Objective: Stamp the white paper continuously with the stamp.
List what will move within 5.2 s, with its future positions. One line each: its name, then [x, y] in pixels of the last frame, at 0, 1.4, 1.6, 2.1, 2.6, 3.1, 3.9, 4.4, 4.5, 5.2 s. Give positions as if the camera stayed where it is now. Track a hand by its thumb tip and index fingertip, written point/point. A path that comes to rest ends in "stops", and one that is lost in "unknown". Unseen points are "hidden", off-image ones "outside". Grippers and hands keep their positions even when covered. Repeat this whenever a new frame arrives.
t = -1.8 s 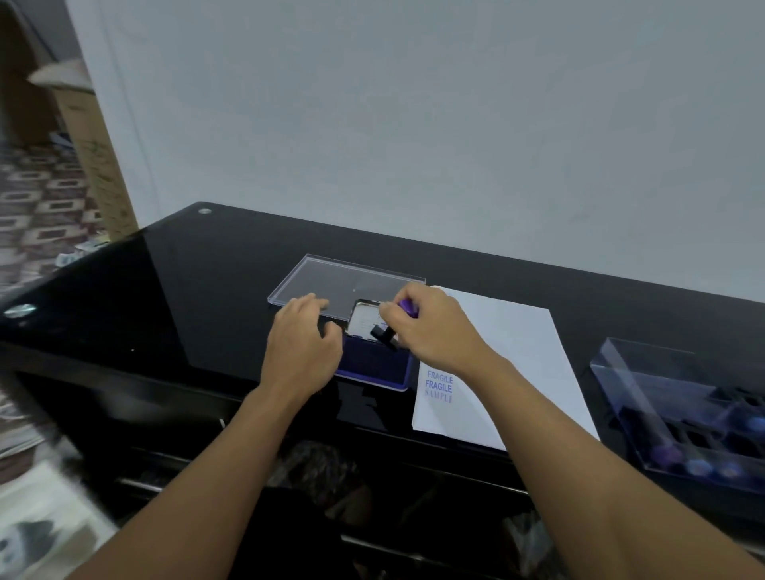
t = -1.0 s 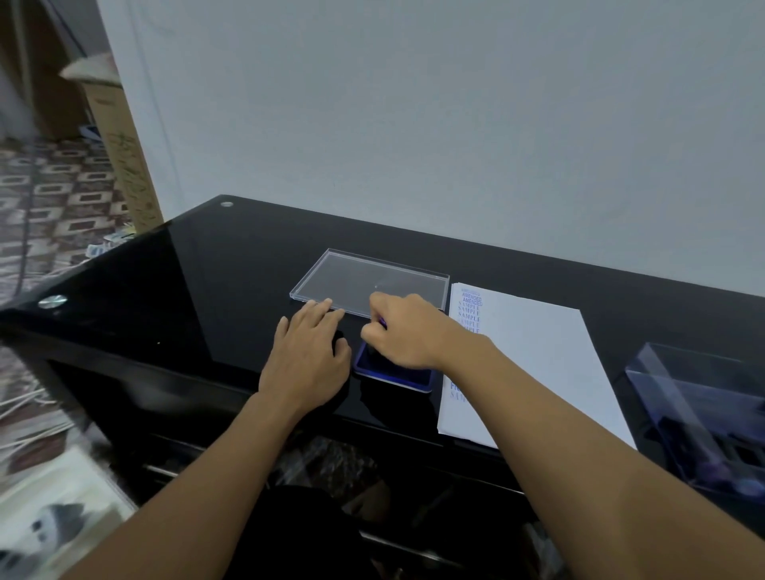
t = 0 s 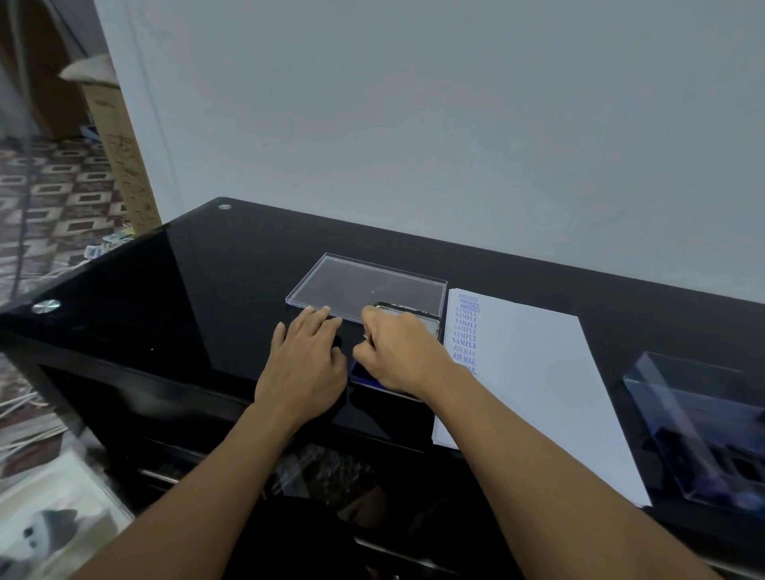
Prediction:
purple-handled rubber stamp: [369, 340] [369, 339] [370, 340] [371, 339] [369, 339] [370, 338] [430, 336] [495, 369] [498, 377] [473, 392]
left hand: [334, 344]/[336, 313] [335, 345]/[337, 314] [334, 344]/[338, 313] [335, 345]/[337, 313] [336, 344]/[338, 313] [335, 345]/[338, 314] [352, 339]/[355, 305] [419, 396]/[435, 352] [425, 410]/[445, 358] [431, 410]/[444, 347]
right hand: [363, 341]/[375, 337] [362, 339]/[374, 337] [366, 343]/[376, 339] [365, 343]/[376, 340] [363, 340]/[375, 338] [363, 337]/[375, 337] [435, 313]/[441, 323] [492, 348]/[501, 358] [497, 353]/[504, 363] [460, 375]/[479, 385]

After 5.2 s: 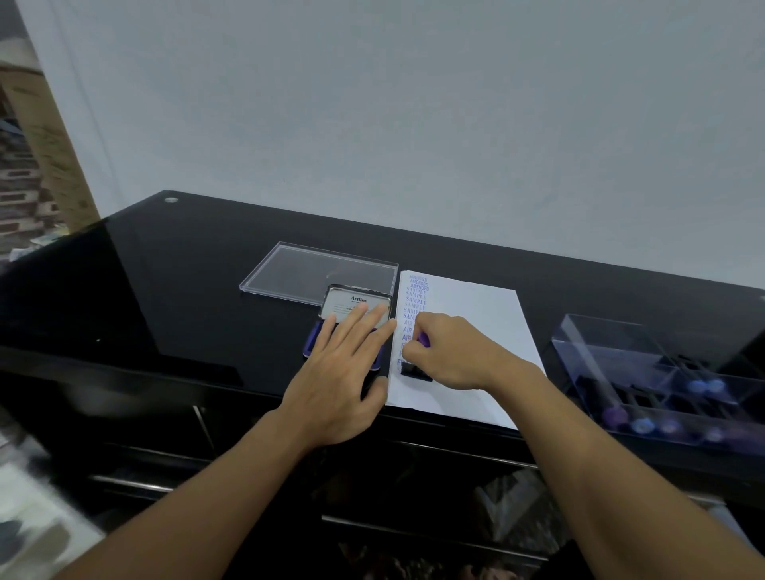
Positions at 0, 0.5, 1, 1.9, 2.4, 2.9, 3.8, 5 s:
purple-handled rubber stamp: [418, 356] [409, 362] hidden hidden hidden hidden hidden [416, 341]
right hand: [406, 342]/[423, 349] [394, 352]/[410, 356] [393, 359]/[408, 359] [393, 360]/[406, 362] [392, 359]/[404, 362] [391, 358]/[402, 360] [393, 354]/[405, 359] [411, 316]/[427, 331]

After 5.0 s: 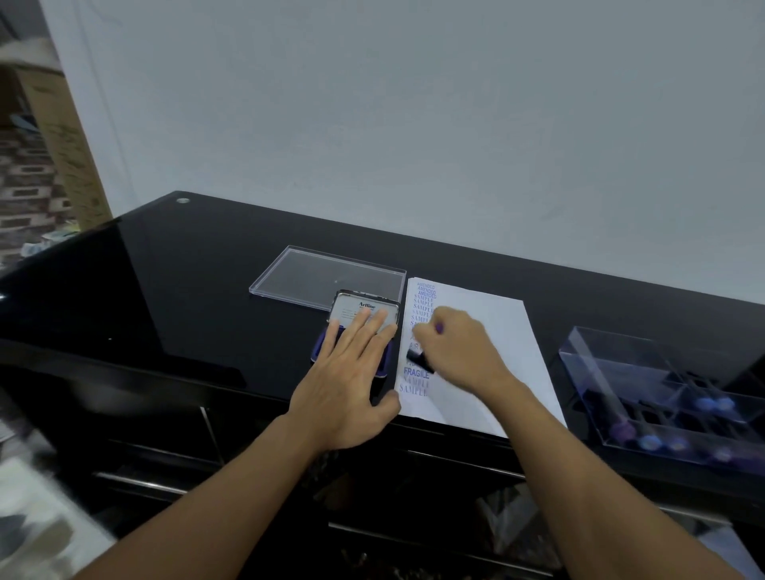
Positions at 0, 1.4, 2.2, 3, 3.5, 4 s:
purple-handled rubber stamp: [424, 349] [376, 322] [339, 329] hidden hidden hidden
left hand: [394, 389]/[393, 323] [291, 327]/[295, 306] [293, 334]/[298, 318] stops
right hand: [420, 324]/[435, 340] [372, 300]/[384, 311] [335, 311]/[348, 317] [334, 317]/[344, 322] stops

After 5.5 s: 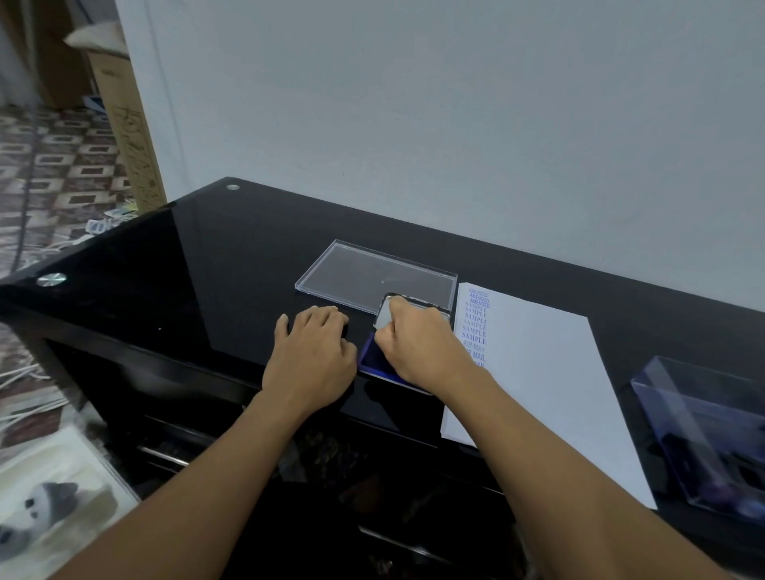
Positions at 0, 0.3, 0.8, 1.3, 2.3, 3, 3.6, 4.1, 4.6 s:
purple-handled rubber stamp: hidden hidden [406, 330] [496, 346] [472, 398] [466, 397] hidden hidden hidden
left hand: [342, 339]/[346, 323] [342, 338]/[346, 322] [340, 339]/[344, 326] [422, 381]/[423, 324] [447, 416]/[452, 340] stops
right hand: [383, 323]/[392, 327] [384, 324]/[393, 328] [396, 319]/[409, 328] [499, 328]/[504, 339] [459, 390]/[478, 399] [455, 391]/[473, 401] stops

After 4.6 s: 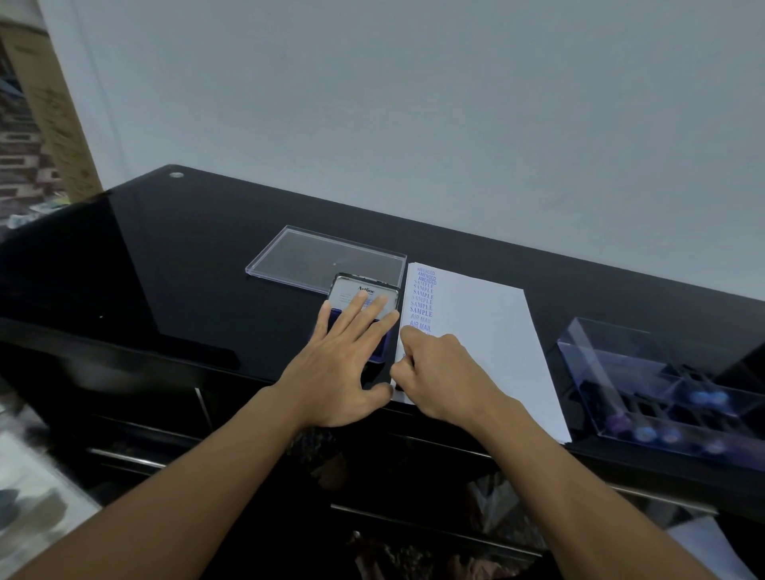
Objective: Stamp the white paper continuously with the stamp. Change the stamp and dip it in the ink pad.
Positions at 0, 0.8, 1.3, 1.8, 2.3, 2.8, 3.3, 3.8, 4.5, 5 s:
purple-handled rubber stamp: hidden hidden hidden hidden hidden [466, 312] [539, 325] [659, 331] [611, 345] [607, 368]
left hand: [391, 380]/[394, 310] [392, 379]/[395, 308] [394, 379]/[396, 308] [394, 380]/[395, 310] [393, 381]/[395, 308] [382, 361]/[391, 300] [383, 300]/[394, 246] [537, 315]/[534, 279] [582, 350]/[596, 341] [606, 330]/[604, 304]
right hand: [401, 357]/[414, 364] [402, 359]/[414, 365] [401, 359]/[413, 365] [399, 362]/[412, 366] [400, 356]/[413, 361] [472, 285]/[480, 298] [534, 319]/[532, 325] [663, 325]/[645, 329] [589, 335]/[598, 345] [631, 339]/[623, 342]

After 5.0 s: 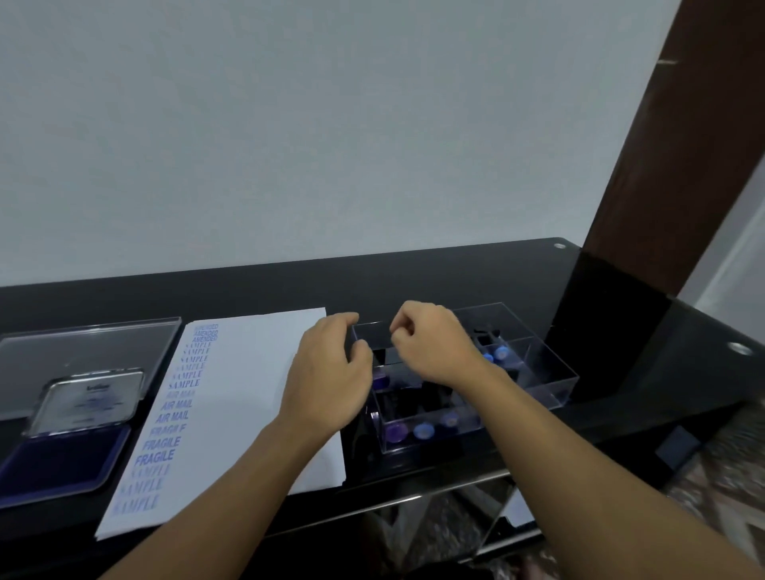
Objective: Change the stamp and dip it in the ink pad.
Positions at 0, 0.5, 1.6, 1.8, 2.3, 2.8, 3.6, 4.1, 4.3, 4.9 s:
blue-handled rubber stamp: [485, 350] hidden hidden [481, 320] [492, 309] [369, 304] [167, 359] [3, 421] outside outside
left hand: [358, 337]/[357, 309] [450, 335]/[441, 306] [452, 338]/[441, 319] [437, 325]/[433, 317] [342, 295]/[345, 273] [225, 365]/[239, 346] outside/[13, 389] outside outside outside
right hand: [399, 332]/[393, 337] [477, 330]/[473, 335] [464, 333]/[466, 341] [484, 322]/[479, 329] [496, 301]/[491, 310] [367, 293]/[368, 302] [161, 345]/[178, 355] [1, 410]/[25, 416] outside/[6, 427] outside/[21, 425]

